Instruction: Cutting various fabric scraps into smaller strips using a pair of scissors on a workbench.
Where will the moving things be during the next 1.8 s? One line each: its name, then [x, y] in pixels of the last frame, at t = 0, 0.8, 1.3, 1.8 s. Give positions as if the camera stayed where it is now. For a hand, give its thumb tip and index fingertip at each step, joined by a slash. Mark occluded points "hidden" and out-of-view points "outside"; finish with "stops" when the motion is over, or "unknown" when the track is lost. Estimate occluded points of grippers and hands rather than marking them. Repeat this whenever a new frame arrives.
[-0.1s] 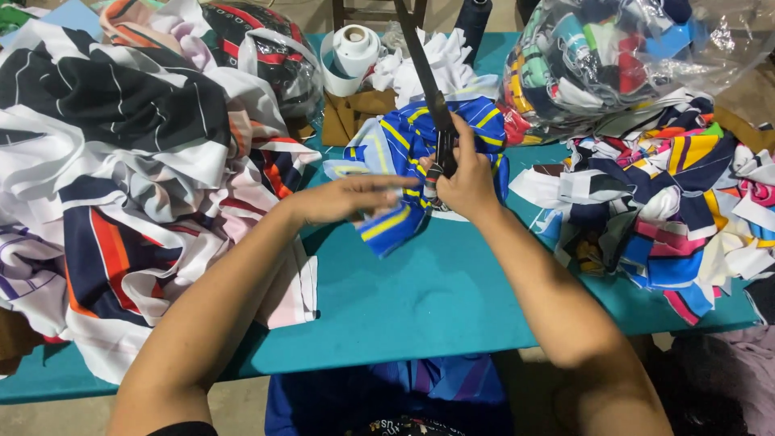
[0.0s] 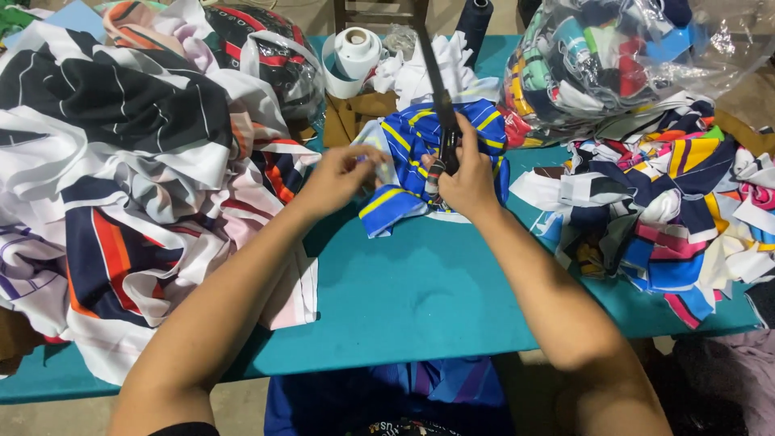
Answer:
large black scissors: [444, 114] [442, 112] [465, 107] [437, 129]
left hand: [378, 160]/[390, 160] [348, 102]/[334, 70] [391, 193]/[379, 208] [352, 114]/[323, 112]
right hand: [426, 158]/[453, 116] [419, 163]/[454, 120] [431, 151]/[482, 106] [418, 177]/[430, 139]

